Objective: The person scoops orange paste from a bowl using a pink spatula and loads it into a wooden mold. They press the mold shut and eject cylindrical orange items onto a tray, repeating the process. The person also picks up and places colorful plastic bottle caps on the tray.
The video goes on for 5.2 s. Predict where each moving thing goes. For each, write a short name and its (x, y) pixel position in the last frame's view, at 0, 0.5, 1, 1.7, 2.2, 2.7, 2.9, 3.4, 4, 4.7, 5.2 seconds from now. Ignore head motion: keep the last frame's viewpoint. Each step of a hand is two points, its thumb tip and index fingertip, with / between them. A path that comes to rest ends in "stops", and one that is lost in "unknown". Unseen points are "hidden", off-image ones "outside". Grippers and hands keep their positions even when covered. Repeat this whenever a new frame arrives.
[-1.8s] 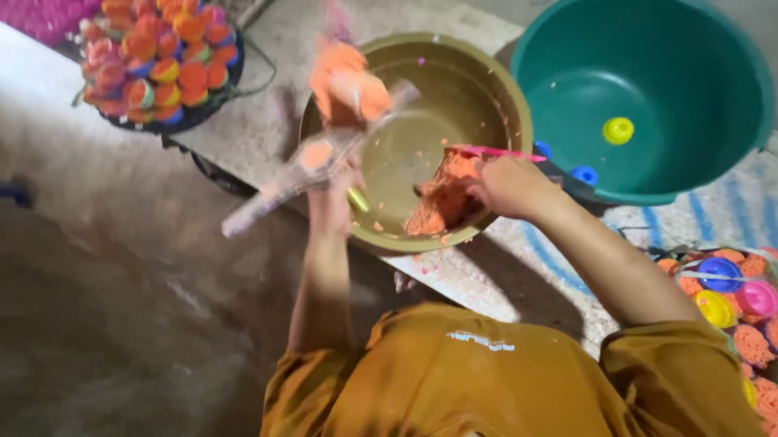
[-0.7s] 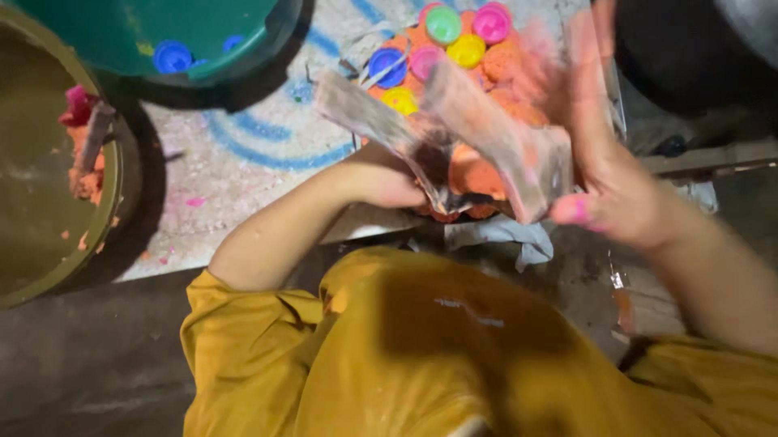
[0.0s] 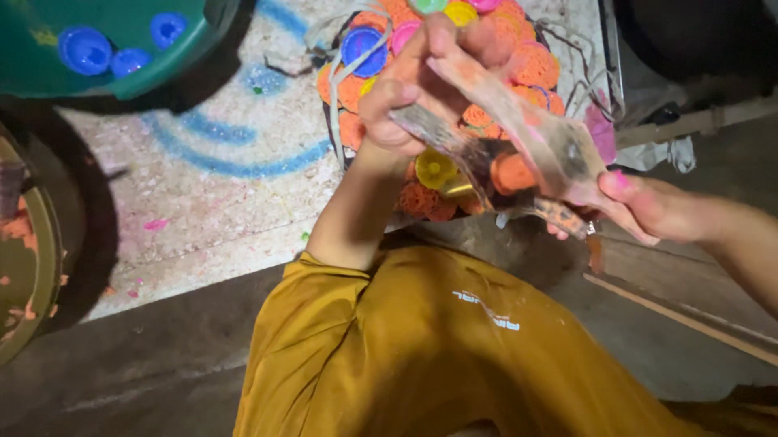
hinged hand press mold with brass nozzle: (529, 164) (492, 149) (495, 140) (491, 129) (504, 121) (538, 108) (529, 108) (493, 126) (443, 116) (436, 100) (433, 100)
left hand: (407, 95)/(431, 66) (371, 62)/(389, 57) (374, 34)/(398, 35) (368, 9)/(391, 23) (418, 102)/(437, 97) (405, 152)/(408, 131) (400, 144)/(403, 138) (390, 106)/(415, 72) (307, 36)/(339, 59) (312, 17)/(337, 40) (311, 5)/(337, 32)
right hand: (606, 176)/(544, 208) (551, 172)/(533, 206) (552, 164)/(533, 202) (543, 144)/(532, 189) (563, 159)/(528, 175) (597, 156)/(540, 159) (588, 161)/(527, 161) (555, 150)/(498, 172) (490, 128)/(505, 168) (482, 117)/(499, 143) (483, 108)/(497, 135)

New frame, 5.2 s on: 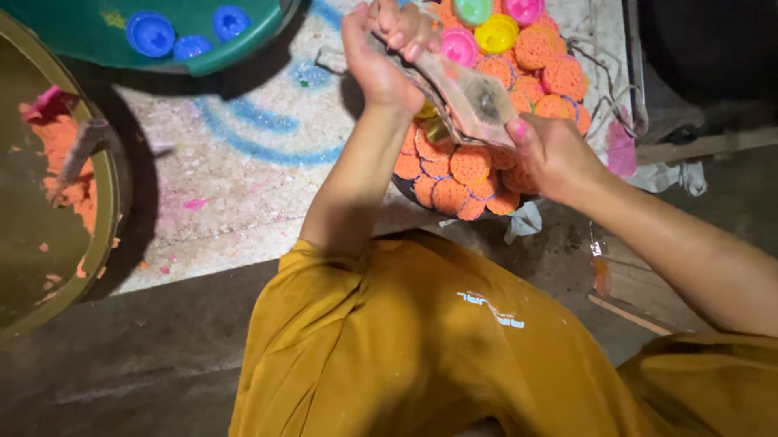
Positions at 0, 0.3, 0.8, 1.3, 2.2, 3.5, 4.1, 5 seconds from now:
hinged hand press mold with brass nozzle: (472, 104) (482, 90) (511, 78) (521, 132) outside outside outside outside
wooden spatula stick: (78, 155) (78, 155) (78, 155) (78, 155) (78, 155) (96, 253) (55, 267) outside
left hand: (366, 1)/(387, 29) outside/(397, 17) (435, 97)/(435, 63) (494, 182)/(515, 151) outside outside outside outside
right hand: (521, 117)/(530, 146) (529, 109)/(537, 132) (557, 102)/(549, 129) (584, 189)/(579, 157) outside (17, 328)/outside outside outside

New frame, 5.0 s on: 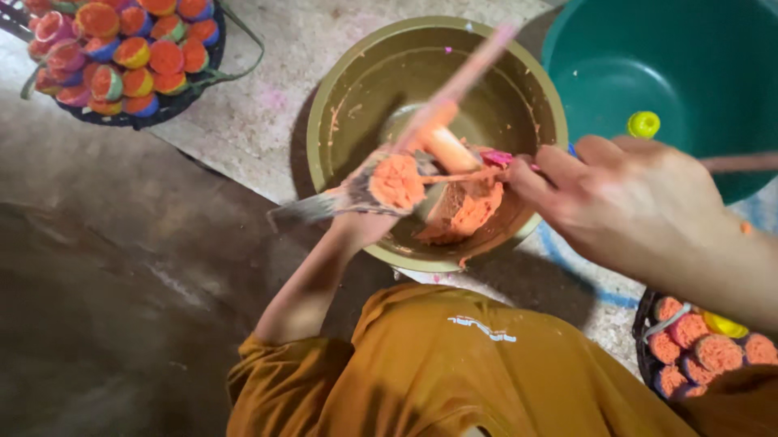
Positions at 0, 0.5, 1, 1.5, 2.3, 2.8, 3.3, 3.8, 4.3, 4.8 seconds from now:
hinged hand press mold with brass nozzle: (395, 170) (373, 171) (390, 158) (395, 162) (397, 159) (349, 119) (357, 110) (384, 131) (589, 282) (744, 351)
wooden spatula stick: (571, 170) (556, 186) (545, 169) (568, 167) (498, 179) (398, 143) (412, 158) (482, 155) (551, 152) (551, 152)
left hand: (407, 187)/(402, 164) (395, 192)/(391, 163) (407, 172)/(402, 138) (394, 177)/(388, 132) (407, 174)/(391, 120) (355, 117)/(310, 79) (358, 118)/(319, 74) (395, 178)/(399, 161) (560, 295)/(568, 277) (729, 363)/(741, 354)
right hand: (562, 196)/(543, 180) (551, 210)/(520, 180) (478, 190)/(477, 173) (499, 201)/(495, 185) (443, 188)/(448, 168) (435, 181)/(414, 138) (437, 179)/(425, 152) (496, 194)/(501, 145) (716, 363)/(742, 314) outside/(773, 349)

